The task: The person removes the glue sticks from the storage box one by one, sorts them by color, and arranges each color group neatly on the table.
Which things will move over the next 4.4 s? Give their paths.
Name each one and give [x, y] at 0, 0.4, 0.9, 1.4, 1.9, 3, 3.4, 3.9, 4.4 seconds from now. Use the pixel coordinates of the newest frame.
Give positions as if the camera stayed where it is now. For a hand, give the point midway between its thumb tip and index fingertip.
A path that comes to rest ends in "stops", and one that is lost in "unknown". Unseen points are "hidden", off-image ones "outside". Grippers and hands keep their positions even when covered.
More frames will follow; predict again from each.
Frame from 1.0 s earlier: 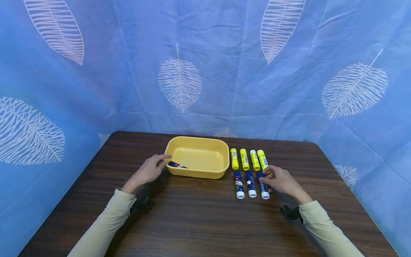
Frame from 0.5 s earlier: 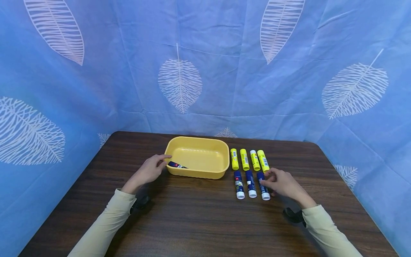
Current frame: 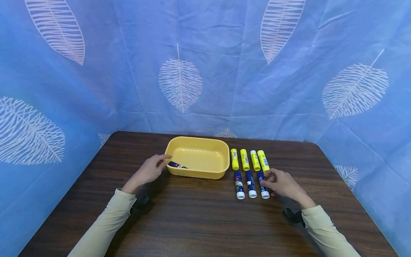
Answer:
right hand: [268, 181] [267, 180] [267, 179] [267, 180] [268, 179] [244, 147] [222, 141] [198, 147] [185, 160]

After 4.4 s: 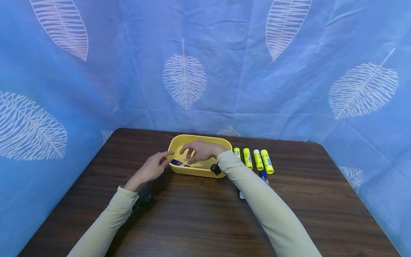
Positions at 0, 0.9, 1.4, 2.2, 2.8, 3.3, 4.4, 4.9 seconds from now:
dark blue glue stick with red logo: [181, 164] [181, 164] [187, 163] [205, 143] [230, 146] [260, 158] [277, 186] [276, 188]
right hand: [189, 159] [189, 165] [191, 161] [210, 142] [235, 144] [265, 155] [283, 184] [282, 185]

